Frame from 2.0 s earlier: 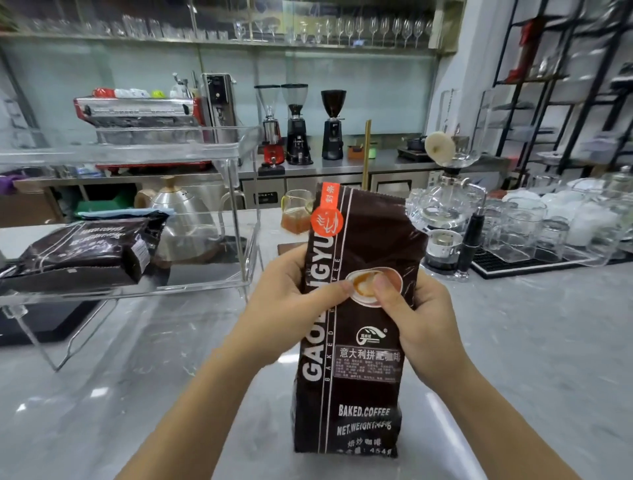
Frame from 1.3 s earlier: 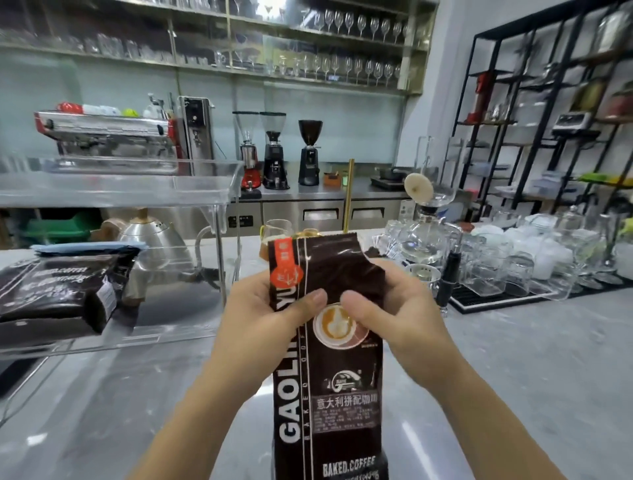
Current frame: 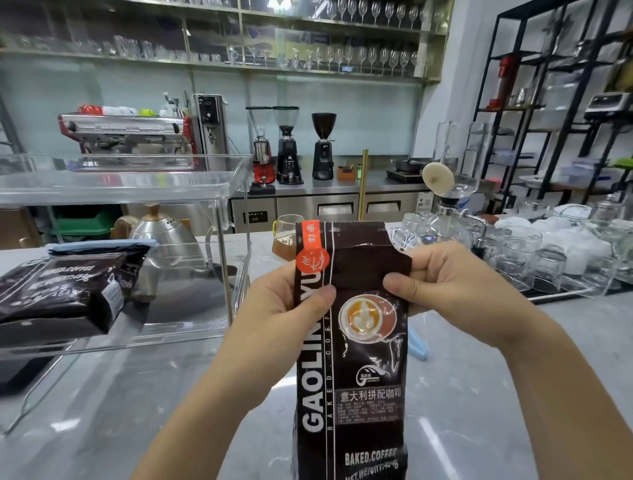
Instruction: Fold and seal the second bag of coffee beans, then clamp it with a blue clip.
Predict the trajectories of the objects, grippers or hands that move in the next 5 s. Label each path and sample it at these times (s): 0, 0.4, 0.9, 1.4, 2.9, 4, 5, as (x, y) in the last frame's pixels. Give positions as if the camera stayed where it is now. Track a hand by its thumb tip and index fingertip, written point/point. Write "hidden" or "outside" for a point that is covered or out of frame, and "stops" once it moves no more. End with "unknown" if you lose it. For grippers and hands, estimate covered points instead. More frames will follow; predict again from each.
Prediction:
left hand: (328, 285)/(346, 275) (329, 284)/(351, 279) (299, 275)/(351, 290) (327, 315)/(343, 287) (325, 277)/(334, 292) (320, 293)/(319, 294) (335, 299)/(330, 291)
right hand: (385, 282)/(368, 283) (378, 291)/(353, 277) (401, 312)/(358, 293) (379, 288)/(352, 282) (348, 296)/(351, 296) (337, 293)/(343, 292) (377, 290)/(376, 287)

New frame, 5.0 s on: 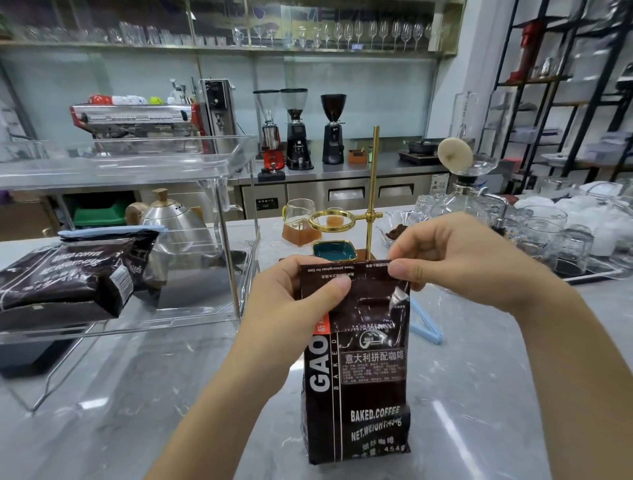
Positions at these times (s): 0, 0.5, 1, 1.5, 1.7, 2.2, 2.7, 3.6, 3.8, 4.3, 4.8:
dark brown coffee bean bag: (357, 361) (357, 365) (358, 374) (357, 375) (357, 378) (361, 382) (362, 375) (367, 379) (377, 384) (391, 391) (400, 396)
light blue sealing clip: (423, 322) (423, 322) (423, 322) (423, 322) (423, 322) (428, 329) (450, 307) (418, 275) (422, 289) (423, 295) (416, 307)
left hand: (346, 281)/(340, 273) (356, 287)/(352, 282) (368, 303)/(363, 290) (365, 297)/(363, 295) (367, 301)/(365, 302) (373, 308)/(372, 303) (370, 304)/(375, 304) (385, 315)/(383, 302) (401, 326)/(398, 297) (405, 327)/(412, 294) (414, 333)/(421, 302)
right hand: (389, 272)/(388, 268) (383, 283)/(382, 276) (375, 287)/(377, 284) (421, 195)/(413, 204) (436, 233)/(434, 233) (415, 332)/(420, 339) (453, 318)/(452, 322) (495, 295)/(459, 280) (493, 302)/(464, 285) (480, 316)/(474, 284) (478, 315)/(461, 277)

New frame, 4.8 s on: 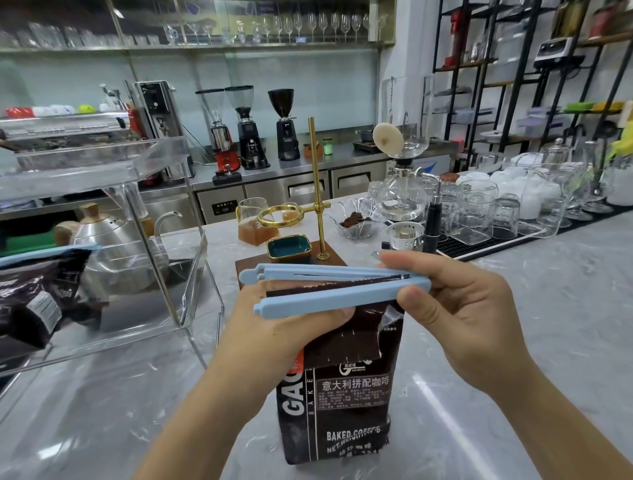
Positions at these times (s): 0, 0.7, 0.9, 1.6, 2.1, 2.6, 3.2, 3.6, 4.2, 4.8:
dark brown coffee bean bag: (337, 374) (339, 377) (341, 377) (345, 381) (345, 375) (353, 365) (355, 366) (353, 370) (354, 367) (354, 362)
light blue sealing clip: (336, 287) (331, 296) (330, 296) (329, 299) (335, 287) (347, 282) (345, 282) (340, 283) (343, 279) (337, 273)
left hand: (346, 312)/(352, 282) (363, 317)/(349, 288) (366, 316)/(347, 291) (366, 318)/(364, 294) (365, 316)/(361, 288) (335, 286)/(343, 284) (325, 277)/(326, 272) (312, 271)/(324, 282) (304, 259)/(323, 288) (371, 379)/(331, 321)
right hand: (400, 286)/(384, 253) (393, 292)/(380, 244) (391, 293)/(377, 246) (386, 300)/(370, 262) (394, 292)/(388, 266) (404, 286)/(400, 260) (410, 280)/(401, 258) (408, 277)/(399, 259) (394, 286)/(394, 251) (359, 328)/(360, 277)

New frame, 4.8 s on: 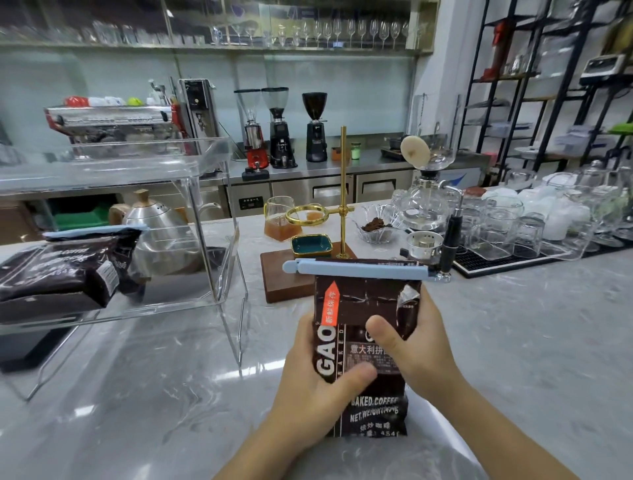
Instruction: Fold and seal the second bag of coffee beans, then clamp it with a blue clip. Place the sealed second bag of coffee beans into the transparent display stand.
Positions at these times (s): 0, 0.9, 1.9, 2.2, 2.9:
dark brown coffee bean bag: (364, 348) (164, 401) (121, 275) (136, 259) (138, 252)
light blue sealing clip: (356, 268) (104, 271) (115, 216) (135, 222) (135, 222)
left hand: (378, 366)/(347, 313) (191, 456)/(140, 389) (110, 304)/(101, 245) (128, 272)/(126, 231) (106, 308)/(112, 313)
right hand: (372, 317)/(376, 275) outside/(211, 364) (135, 321)/(122, 256) (181, 295)/(149, 234) (169, 281)/(162, 282)

